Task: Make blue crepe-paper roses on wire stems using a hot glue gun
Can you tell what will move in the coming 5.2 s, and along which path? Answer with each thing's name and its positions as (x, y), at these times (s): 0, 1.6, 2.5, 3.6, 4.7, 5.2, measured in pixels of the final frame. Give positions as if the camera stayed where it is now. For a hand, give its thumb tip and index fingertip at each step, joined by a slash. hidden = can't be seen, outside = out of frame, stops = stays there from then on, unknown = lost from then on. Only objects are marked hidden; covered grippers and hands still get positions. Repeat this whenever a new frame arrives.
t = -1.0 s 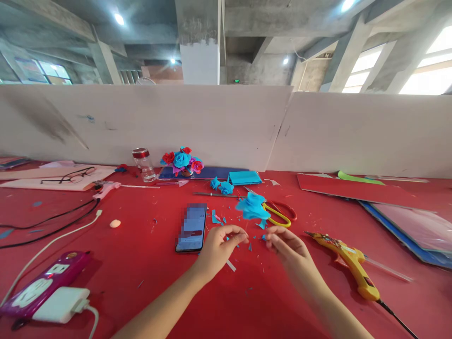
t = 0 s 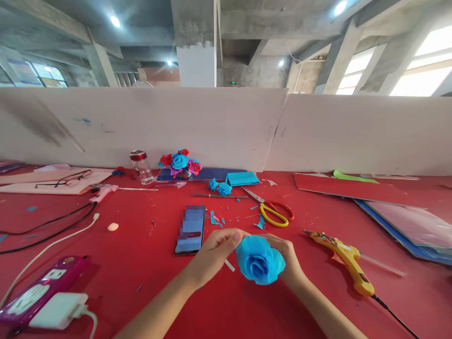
blue crepe-paper rose on a wire stem: (259, 260) (260, 244) (239, 208) (255, 214) (253, 224) (258, 225)
yellow hot glue gun: (346, 253) (346, 253) (346, 253) hidden (334, 265) (329, 277)
left hand: (243, 231)/(258, 241) (254, 245)/(257, 259) (236, 223)/(233, 223) (235, 233)/(243, 229) (236, 244)/(240, 244) (241, 246)/(245, 250)
right hand: (257, 244)/(250, 247) (250, 256)/(249, 265) (249, 266)/(247, 278) unknown

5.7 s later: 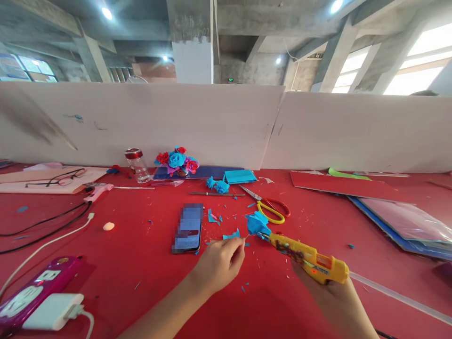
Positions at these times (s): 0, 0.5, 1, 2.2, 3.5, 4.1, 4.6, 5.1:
yellow hot glue gun: (316, 263) (312, 262) (311, 263) (307, 264) (303, 264) (310, 266) (302, 264) (301, 264)
right hand: (294, 264)/(298, 273) (294, 263)/(306, 276) (293, 264)/(295, 274) (289, 264)/(295, 272) (286, 262)/(292, 272) (289, 262)/(298, 277) (285, 261)/(290, 269) (283, 260)/(293, 273)

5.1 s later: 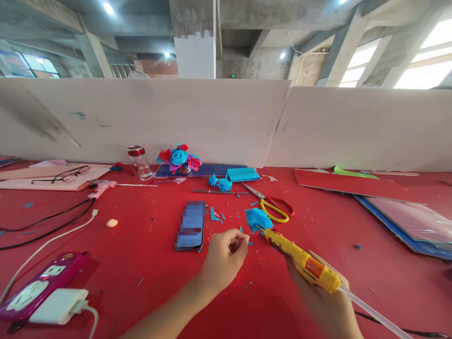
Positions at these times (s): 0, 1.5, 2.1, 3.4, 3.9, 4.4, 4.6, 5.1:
yellow hot glue gun: (309, 266) (388, 254) (326, 269) (321, 266) (370, 245) (358, 243) (351, 240) (360, 244)
left hand: (250, 238)/(250, 250) (241, 238)/(244, 238) (244, 238)/(246, 243) (245, 238)/(246, 245) (238, 227)/(241, 234) (243, 237)/(247, 242) (242, 237)/(243, 244) (247, 234)/(245, 246)
right hand: (288, 260)/(298, 273) (361, 253)/(356, 251) (304, 265)/(301, 267) (298, 257)/(299, 268) (345, 242)/(344, 244) (354, 248)/(373, 264) (341, 242)/(347, 244) (267, 227)/(272, 216)

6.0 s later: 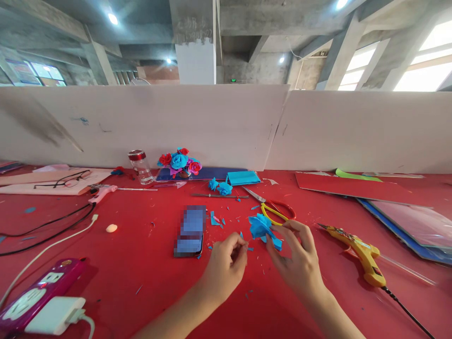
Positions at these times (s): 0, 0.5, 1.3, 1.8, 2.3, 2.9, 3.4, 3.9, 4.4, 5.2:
blue crepe-paper rose on a wire stem: (260, 227) (259, 225) (259, 225) (262, 224) (262, 245) (261, 222) (264, 228) (266, 230) (261, 226) (261, 240)
left hand: (248, 246)/(246, 257) (248, 241)/(246, 251) (251, 242)/(243, 248) (250, 240)/(248, 247) (252, 244)/(255, 257) (245, 242)/(250, 244) (246, 248)/(250, 253) (245, 251)/(252, 255) (249, 244)/(250, 254) (251, 241)/(257, 250)
right hand: (273, 235)/(270, 227) (269, 237)/(274, 232) (277, 235)/(278, 233) (282, 237)/(286, 236) (275, 246)/(272, 248) (301, 237)/(302, 234) (277, 239)/(278, 241) (279, 238)/(279, 239) (273, 239)/(279, 241) (270, 251)/(266, 254)

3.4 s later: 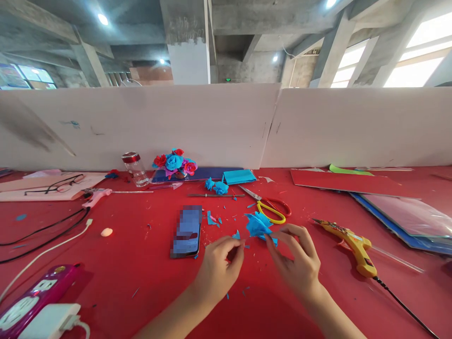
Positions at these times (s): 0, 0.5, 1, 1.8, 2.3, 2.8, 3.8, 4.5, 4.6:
blue crepe-paper rose on a wire stem: (258, 225) (260, 227) (256, 223) (255, 237) (256, 252) (242, 233) (241, 227) (247, 219) (247, 224)
scissors with yellow and red handles: (262, 202) (262, 202) (262, 202) (262, 202) (262, 202) (262, 202) (278, 198) (328, 239) (326, 244)
left hand: (241, 246)/(246, 250) (241, 249)/(248, 252) (244, 241)/(245, 251) (245, 239)/(252, 247) (244, 245)/(239, 266) (236, 239)/(232, 254) (236, 233)/(234, 249) (235, 231)/(239, 243) (235, 232)/(242, 241)
right hand: (272, 235)/(271, 237) (274, 234)/(273, 236) (267, 236)/(273, 237) (264, 248)/(261, 250) (254, 251)/(258, 261) (274, 221)/(269, 217) (275, 215)/(272, 212) (309, 244)/(306, 233) (313, 253)/(306, 234)

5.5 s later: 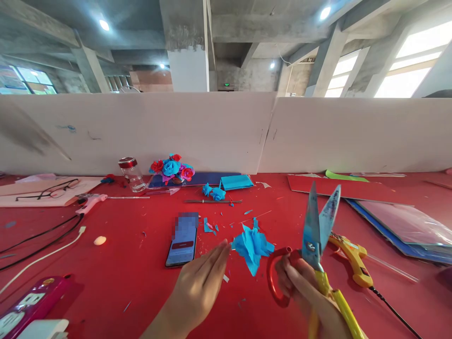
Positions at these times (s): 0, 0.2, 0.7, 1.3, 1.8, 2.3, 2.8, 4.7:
blue crepe-paper rose on a wire stem: (252, 248) (251, 251) (256, 255) (254, 265) (237, 248) (224, 230) stops
scissors with yellow and red handles: (316, 266) (309, 244) (294, 241) (293, 256) (299, 252) (263, 273) (251, 276) hidden
left hand: (213, 265)/(231, 250) (214, 268)/(232, 253) (225, 264)/(238, 256) (243, 268)/(246, 279) (216, 251)/(223, 260) (206, 240)/(213, 245) (201, 239)/(208, 236) (202, 240)/(210, 237)
right hand: (285, 264)/(283, 273) (274, 244)/(277, 249) (265, 238)/(275, 245) (257, 246)/(268, 245) (280, 247)/(280, 264) (247, 281)/(243, 287) (240, 280)/(236, 305) unknown

